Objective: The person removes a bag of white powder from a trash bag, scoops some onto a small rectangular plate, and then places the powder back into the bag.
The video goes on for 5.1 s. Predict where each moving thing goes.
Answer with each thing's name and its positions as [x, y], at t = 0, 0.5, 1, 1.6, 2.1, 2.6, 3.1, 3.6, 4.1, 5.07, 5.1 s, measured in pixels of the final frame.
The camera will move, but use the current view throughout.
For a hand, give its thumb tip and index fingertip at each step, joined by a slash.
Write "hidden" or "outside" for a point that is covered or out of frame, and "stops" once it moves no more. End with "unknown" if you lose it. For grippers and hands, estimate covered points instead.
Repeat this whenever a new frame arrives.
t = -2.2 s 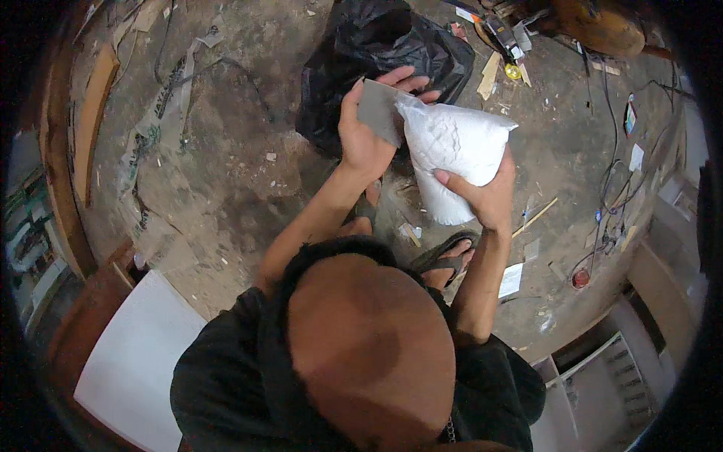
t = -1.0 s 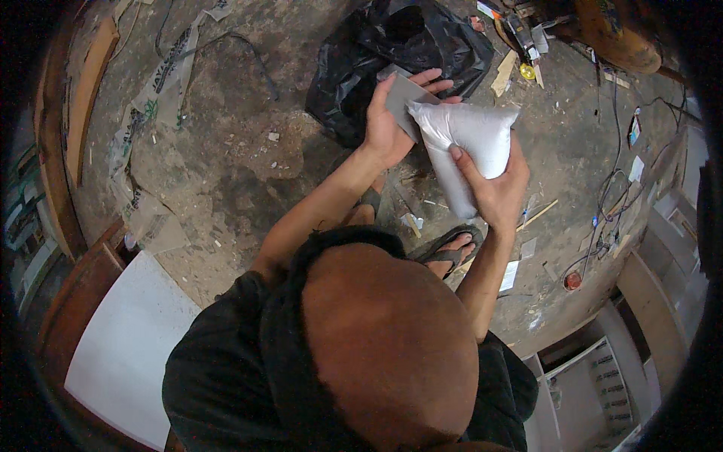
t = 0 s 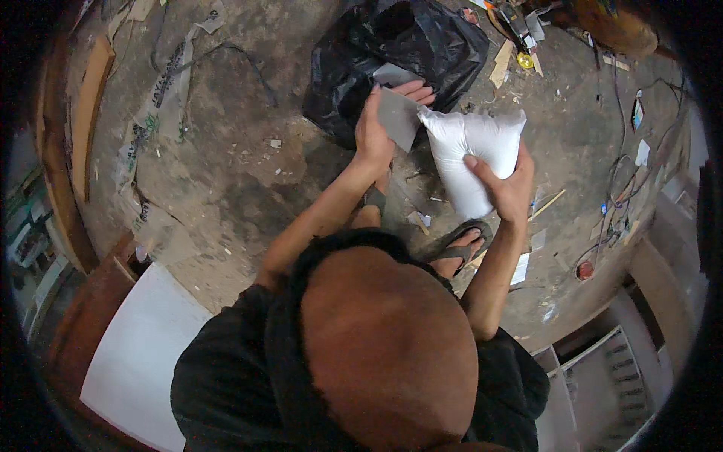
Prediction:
clear bag of white powder: [473, 154] [503, 175] [515, 207] [481, 211] [458, 218] [457, 217] [459, 217] stops
small gray rectangular plate: [399, 118] [401, 128] [458, 158] [455, 150] stops
left hand: [377, 86]/[420, 84] [378, 95]/[418, 101] [467, 137]/[463, 144] [469, 176]/[467, 171] [459, 172]/[461, 189] [455, 170]/[460, 185] [457, 169]/[462, 183] [455, 168]/[460, 178] [460, 169]/[463, 180] [467, 172]/[468, 180] [466, 171]/[467, 180]
right hand: [471, 159]/[489, 137] [510, 180]/[518, 156] [523, 208]/[532, 192] [490, 204]/[493, 191] [475, 202]/[471, 197] [478, 195]/[470, 194] [479, 194]/[473, 192] [479, 194]/[474, 194] [481, 193]/[475, 192] stops

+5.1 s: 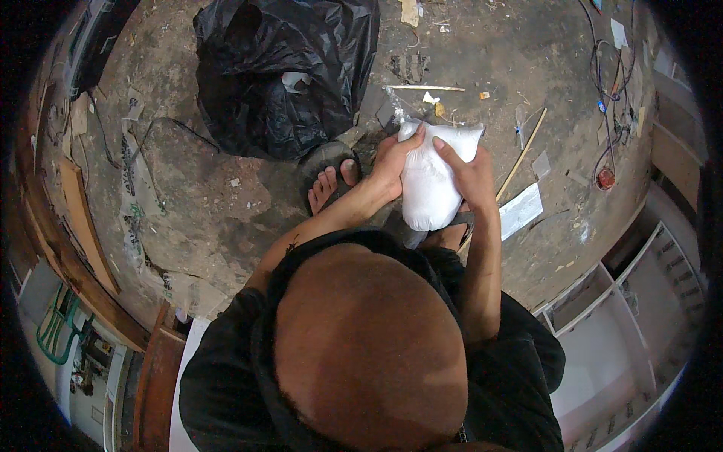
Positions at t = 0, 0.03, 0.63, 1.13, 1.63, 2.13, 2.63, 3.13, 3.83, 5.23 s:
left hand: [421, 129]/[429, 135] [420, 128]/[428, 135] [411, 124]/[427, 135] [412, 128]/[425, 134] [407, 127]/[423, 131] [410, 127]/[423, 133] [412, 126]/[423, 129] [406, 125]/[416, 130] stops

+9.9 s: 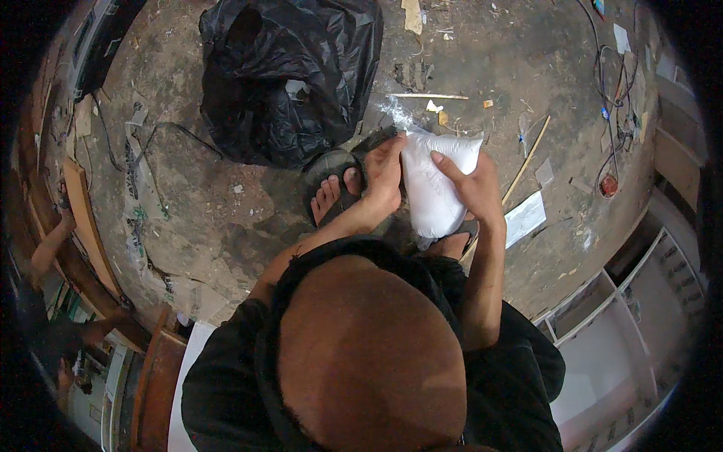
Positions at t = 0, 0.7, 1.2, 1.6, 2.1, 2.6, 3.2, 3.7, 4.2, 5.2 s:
left hand: [403, 136]/[412, 140] [403, 135]/[412, 139] [405, 136]/[412, 137] [410, 134]/[415, 139] [408, 133]/[413, 137] [418, 134]/[426, 139] [408, 137]/[420, 142] stops

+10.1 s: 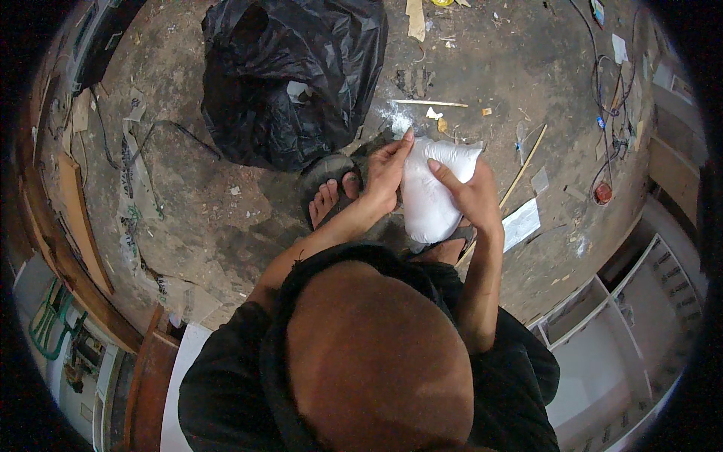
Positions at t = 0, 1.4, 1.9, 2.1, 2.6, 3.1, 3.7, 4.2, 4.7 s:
clear bag of white powder: [435, 188] [434, 187] [435, 187] [435, 187] [437, 187] [443, 189] [298, 130] [226, 82] [228, 60]
left hand: [409, 136]/[418, 149] [410, 144]/[414, 144] [412, 144]/[417, 143] [414, 142]/[419, 143] [407, 141]/[413, 142] [427, 151]/[428, 144] [318, 161]/[271, 114] [244, 82]/[190, 75] [249, 57]/[198, 38]
right hand: [435, 165]/[442, 157] [435, 167]/[441, 161] [434, 168]/[441, 160] [435, 168]/[443, 161] [437, 166]/[444, 160] [445, 172]/[450, 163] [320, 83]/[309, 85] [330, 19]/outside [578, 121]/[583, 94]

